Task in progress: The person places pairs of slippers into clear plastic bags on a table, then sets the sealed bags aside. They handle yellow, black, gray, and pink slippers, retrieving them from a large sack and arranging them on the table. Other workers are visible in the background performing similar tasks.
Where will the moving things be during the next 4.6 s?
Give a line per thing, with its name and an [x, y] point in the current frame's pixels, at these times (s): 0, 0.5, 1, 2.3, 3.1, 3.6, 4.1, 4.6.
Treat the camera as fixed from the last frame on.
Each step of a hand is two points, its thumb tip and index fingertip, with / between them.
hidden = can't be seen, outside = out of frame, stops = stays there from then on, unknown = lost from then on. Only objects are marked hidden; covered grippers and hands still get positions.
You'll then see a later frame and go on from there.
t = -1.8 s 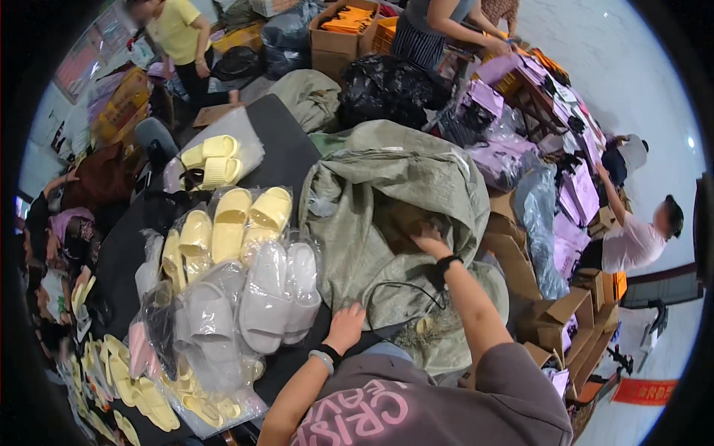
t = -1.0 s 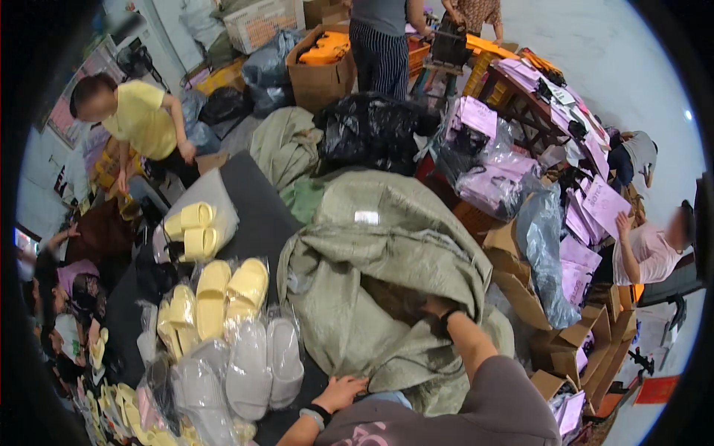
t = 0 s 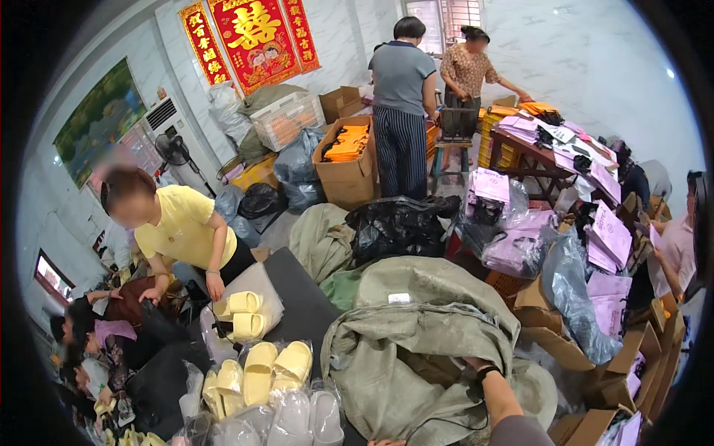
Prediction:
bagged gray and black slippers: [464, 366] [447, 387] [317, 439] [262, 441] stops
bagged pair of yellow slippers: hidden hidden hidden hidden [424, 371] [430, 378] [348, 388] [292, 373]
left hand: outside outside/[404, 441] outside outside/[402, 441] outside/[404, 445] outside/[403, 444] outside/[410, 440] outside
right hand: [457, 363]/[469, 353] [462, 382]/[468, 373] outside/[340, 438] [428, 372]/[432, 364] [429, 395]/[438, 394] [448, 378]/[455, 377] [435, 379]/[426, 359] [333, 363]/[338, 345]

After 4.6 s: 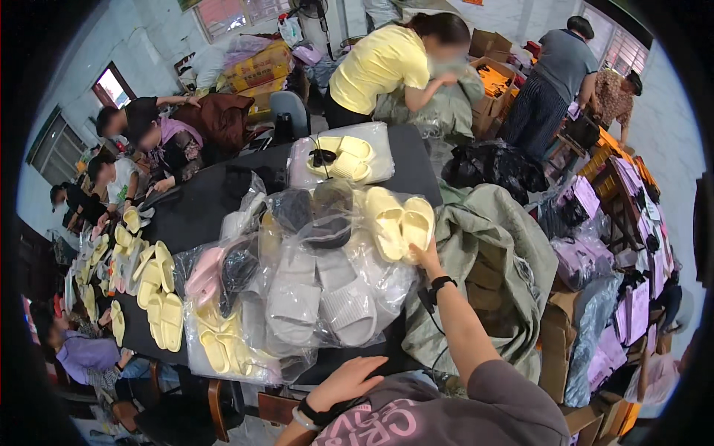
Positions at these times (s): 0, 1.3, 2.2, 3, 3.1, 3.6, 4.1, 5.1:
large green woven sack: [482, 279] [493, 332] [578, 323] [520, 405] [520, 399] [599, 369] [500, 374] [493, 361]
left hand: [382, 379]/[386, 358] [367, 371]/[376, 353] [379, 348]/[392, 327] [376, 348]/[387, 329] [380, 352]/[392, 331] [399, 362]/[414, 339] [386, 372]/[403, 350] [298, 412]/[295, 404]
right hand: [412, 242]/[423, 230] [456, 356]/[467, 349] [668, 372]/[664, 361] outside outside unknown

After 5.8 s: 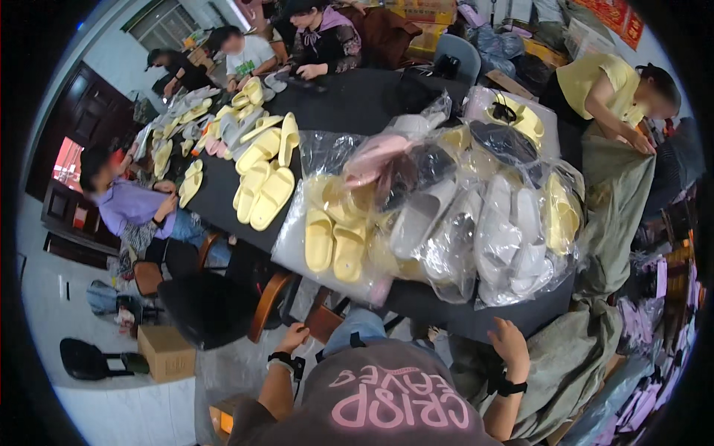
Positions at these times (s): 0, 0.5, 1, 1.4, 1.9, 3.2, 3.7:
left hand: [308, 330]/[304, 324] [308, 244]/[310, 228] [307, 245]/[304, 229] [306, 244]/[299, 227] [308, 237]/[303, 218] [325, 257]/[327, 238] [326, 244]/[328, 234]
right hand: [491, 334]/[497, 318] [430, 333]/[440, 326] [395, 286]/[400, 297] [387, 306]/[392, 309] [398, 295]/[402, 303] [363, 285]/[369, 274] [365, 288]/[369, 274]

